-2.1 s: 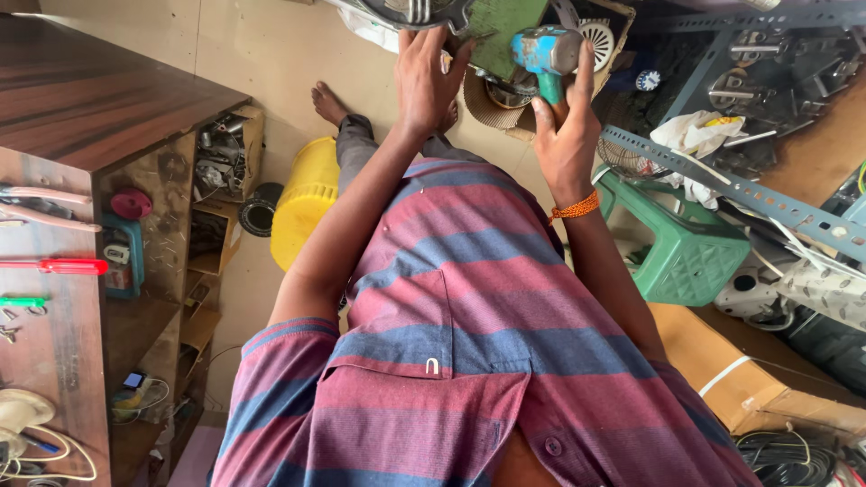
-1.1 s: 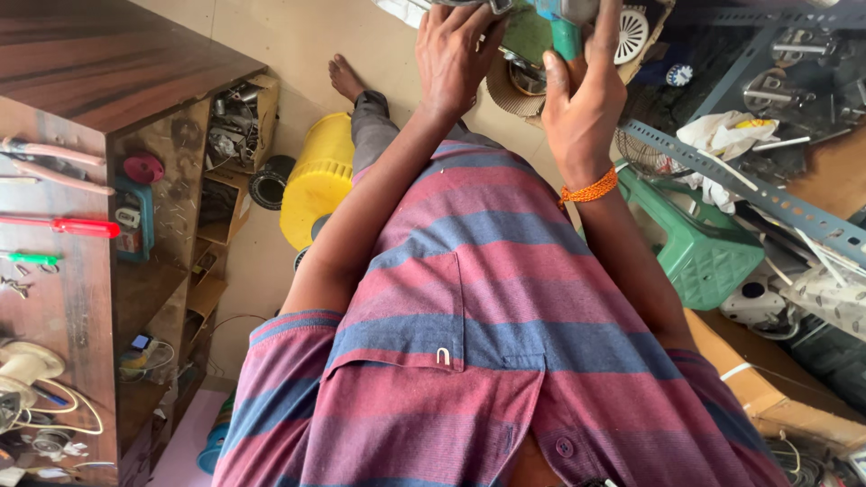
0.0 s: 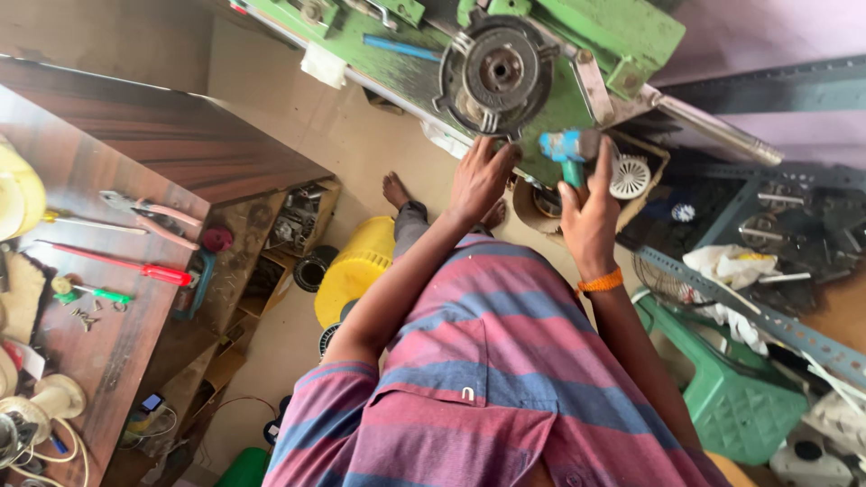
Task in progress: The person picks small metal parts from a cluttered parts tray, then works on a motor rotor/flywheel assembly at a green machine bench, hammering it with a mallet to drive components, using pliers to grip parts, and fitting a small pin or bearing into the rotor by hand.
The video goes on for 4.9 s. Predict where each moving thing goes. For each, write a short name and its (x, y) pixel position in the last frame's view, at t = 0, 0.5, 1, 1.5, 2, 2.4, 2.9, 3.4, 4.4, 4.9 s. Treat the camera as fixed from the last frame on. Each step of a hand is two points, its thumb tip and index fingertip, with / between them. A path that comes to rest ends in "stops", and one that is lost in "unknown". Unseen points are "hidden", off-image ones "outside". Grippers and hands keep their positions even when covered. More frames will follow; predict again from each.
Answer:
blue-headed hammer with wooden handle: (571, 165) (559, 155) (552, 179) (541, 186) stops
steel nail punch: hidden (374, 196) (343, 64) (494, 62) (504, 68) (509, 67) (511, 66) (509, 63) (501, 67) (507, 77)
left hand: (524, 153)/(521, 140) (365, 200)/(367, 193) (309, 36)/outside (498, 90)/(512, 53) (511, 88)/(516, 59) (516, 87)/(522, 51) (517, 87)/(526, 45) (519, 83)/(523, 63) (510, 86)/(516, 60) (512, 95)/(520, 60)
right hand: (560, 186)/(607, 139) (561, 172)/(598, 115) (548, 191)/(593, 163) (532, 195)/(581, 182) (536, 193)/(577, 170) (537, 189)/(579, 161) (538, 192)/(579, 166) (539, 192)/(580, 166) (540, 194)/(576, 170) (531, 189)/(580, 151)

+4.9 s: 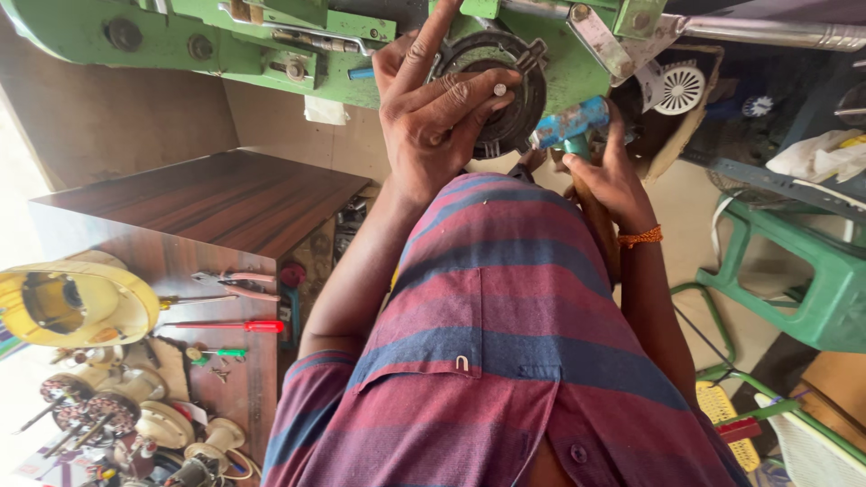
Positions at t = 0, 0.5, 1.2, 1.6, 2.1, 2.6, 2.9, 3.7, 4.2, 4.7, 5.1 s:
blue-headed hammer with wooden handle: (576, 143) (775, 165) (645, 96) (673, 91) (623, 96) (634, 75) outside outside (816, 84) (722, 102) (606, 173)
round black motor housing: (495, 95) (495, 95) (495, 95) (495, 95) (495, 95) (495, 95) (495, 95) (452, 85) (466, 89) (473, 96) (479, 79)
steel nail punch: (499, 91) (531, 83) (534, 76) (532, 81) hidden hidden hidden (481, 59) (485, 58) stops
left hand: (510, 105)/(508, 71) (522, 89)/(527, 68) (524, 89)/(526, 64) (519, 89)/(524, 61) (517, 87)/(519, 58) (510, 85)/(509, 48) (464, 79)/(426, 26) (499, 97)/(471, 28) (485, 67)/(487, 53) (485, 58)/(494, 52) (506, 62)/(501, 41)
right hand: (566, 154)/(609, 97) (753, 219)/outside (658, 131)/(694, 19) (630, 121)/(665, 4) (638, 129)/(648, 27) (627, 137)/(648, 50) outside outside (846, 112)/(809, 114) (737, 114)/(749, 101) (610, 163)/(642, 105)

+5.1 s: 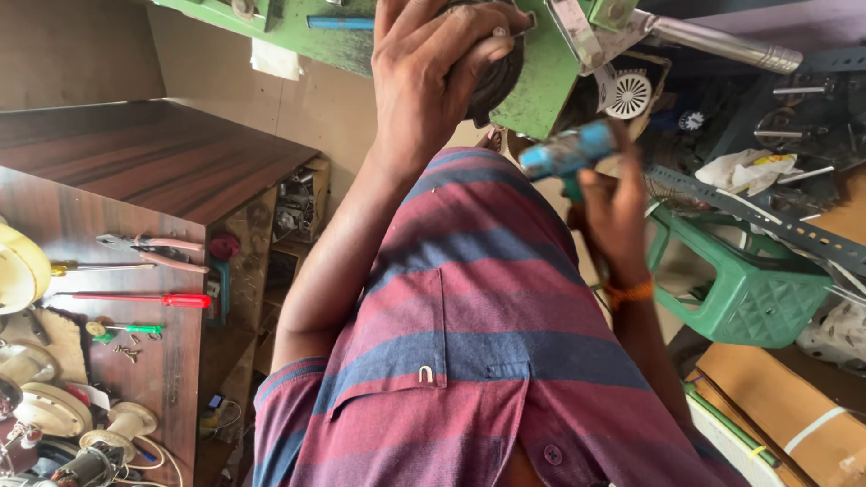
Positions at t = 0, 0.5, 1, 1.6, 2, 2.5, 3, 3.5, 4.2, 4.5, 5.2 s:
blue-headed hammer with wooden handle: (576, 176) (542, 85) (558, 95) (558, 95) (558, 95) (558, 95) (558, 95) (558, 95) (558, 95) (558, 95) hidden
round black motor housing: (484, 57) (473, 49) (494, 62) (507, 60) (493, 55) (488, 54) (482, 48) (480, 48) (465, 34) (469, 37) (477, 42)
steel nail punch: (499, 32) (504, 47) (531, 53) (657, 85) (643, 97) (648, 120) (602, 111) (550, 60) (543, 46) (536, 48) (532, 50)
left hand: (516, 43)/(514, 19) (497, 141)/outside (525, 105)/outside (527, 116)/(525, 0) (517, 159)/(509, 22) (488, 130)/(474, 18) (500, 157)/outside (510, 141)/outside (476, 143)/outside (480, 139)/outside (520, 69)/(523, 31)
right hand: (582, 166)/(618, 113) (533, 100)/(571, 62) (525, 60)/(544, 14) (676, 67)/(699, 39) (644, 93)/(667, 79) (658, 122)/(674, 103) (598, 105)/(631, 87) (541, 47)/(568, 42) (534, 33)/(565, 21) (532, 35)/(556, 31) (504, 57)/(531, 19)

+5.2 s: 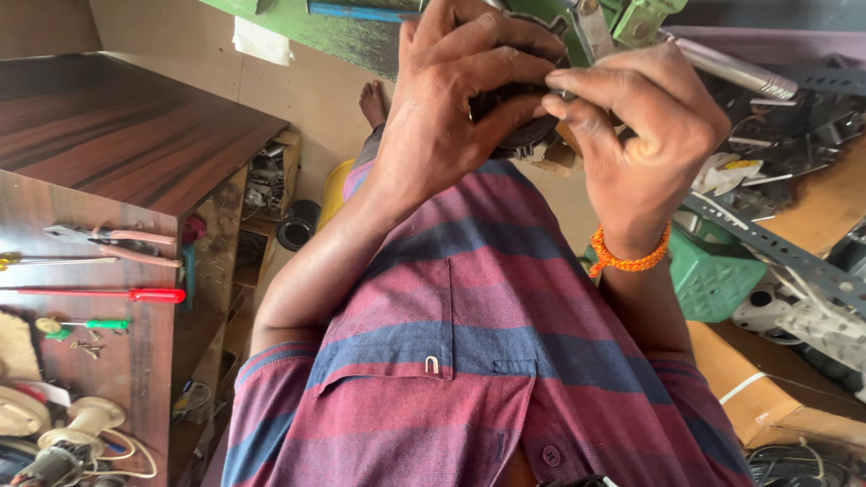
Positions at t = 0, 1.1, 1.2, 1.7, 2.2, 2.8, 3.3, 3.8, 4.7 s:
blue-headed hammer with wooden handle: hidden (536, 106) (535, 105) (531, 104) (530, 103) (539, 129) (772, 83) outside (734, 58)
steel nail punch: (558, 93) (465, 69) (467, 67) (451, 66) (450, 66) (490, 62) (529, 31) (541, 30) (549, 48)
left hand: (540, 106)/(548, 71) (479, 88)/(481, 69) (479, 88)/(481, 69) (468, 86)/(467, 66) (469, 86)/(469, 69) (488, 77)/(492, 58) (522, 55)/(520, 35) (533, 52)/(534, 33) (538, 60)/(539, 39)
right hand: (530, 98)/(562, 67) (520, 122)/(538, 101) (520, 121)/(538, 100) (521, 121)/(537, 100) (524, 121)/(538, 99) (530, 144)/(543, 120) (739, 146)/(790, 93) (748, 141)/(803, 84) (697, 94)/(738, 30)

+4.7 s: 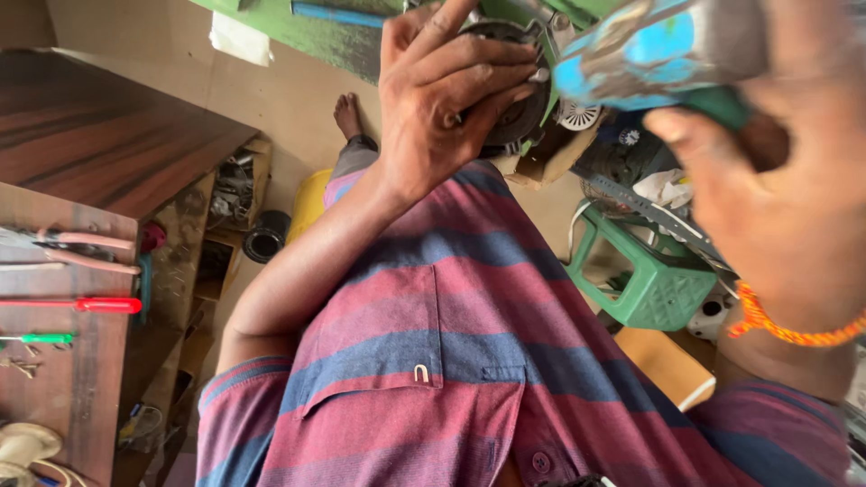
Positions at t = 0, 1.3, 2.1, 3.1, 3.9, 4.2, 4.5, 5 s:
blue-headed hammer with wooden handle: (704, 95) (679, 185) (533, 92) (533, 150) stops
steel nail punch: (539, 76) (524, 68) hidden (547, 76) (585, 73) (561, 83) (561, 84) (556, 90)
left hand: (528, 87)/(530, 68) (504, 108)/(501, 59) (513, 155)/(487, 12) (515, 133)/(527, 37) (507, 139)/(539, 34) (507, 140)/(543, 34) (509, 132)/(542, 39) (507, 138)/(538, 54)
right hand: (672, 125)/(706, 71) (669, 185)/(784, 134) (504, 111)/(547, 62) (541, 66)/(551, 54) (590, 73)/(601, 61) (564, 79)/(571, 71) (564, 71)/(572, 71) (567, 82)/(582, 66)

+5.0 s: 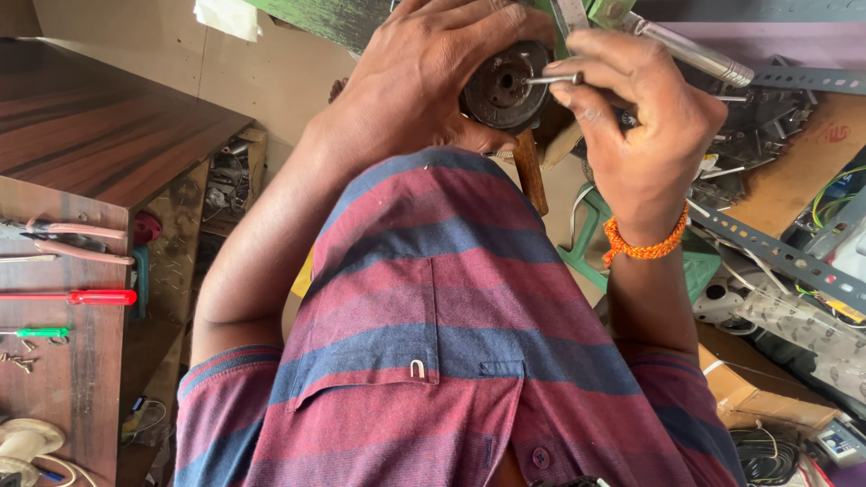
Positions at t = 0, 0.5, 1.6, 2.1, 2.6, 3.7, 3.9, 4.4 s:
blue-headed hammer with wooden handle: (525, 152) (525, 152) (525, 152) (525, 152) (525, 152) (503, 95) (496, 97) (701, 195)
round black motor housing: (503, 78) (505, 79) (490, 66) (491, 67) (486, 63) (480, 70) (480, 75) (476, 69)
steel nail punch: (552, 80) (551, 84) (532, 73) (534, 72) hidden (493, 67) (484, 66) (506, 67)
left hand: (500, 133)/(532, 39) (481, 133)/(541, 19) (479, 138)/outside (476, 133)/outside (494, 114)/outside (492, 82)/(500, 58) (489, 80)/(495, 56) (498, 79)/(505, 55)
right hand: (565, 71)/(581, 53) (560, 72)/(581, 67) (541, 59)/(563, 53) (543, 57)/(564, 54) (531, 77)/(539, 60) (471, 115)/(539, 46) (478, 106)/(537, 42) (597, 218)/(773, 123)

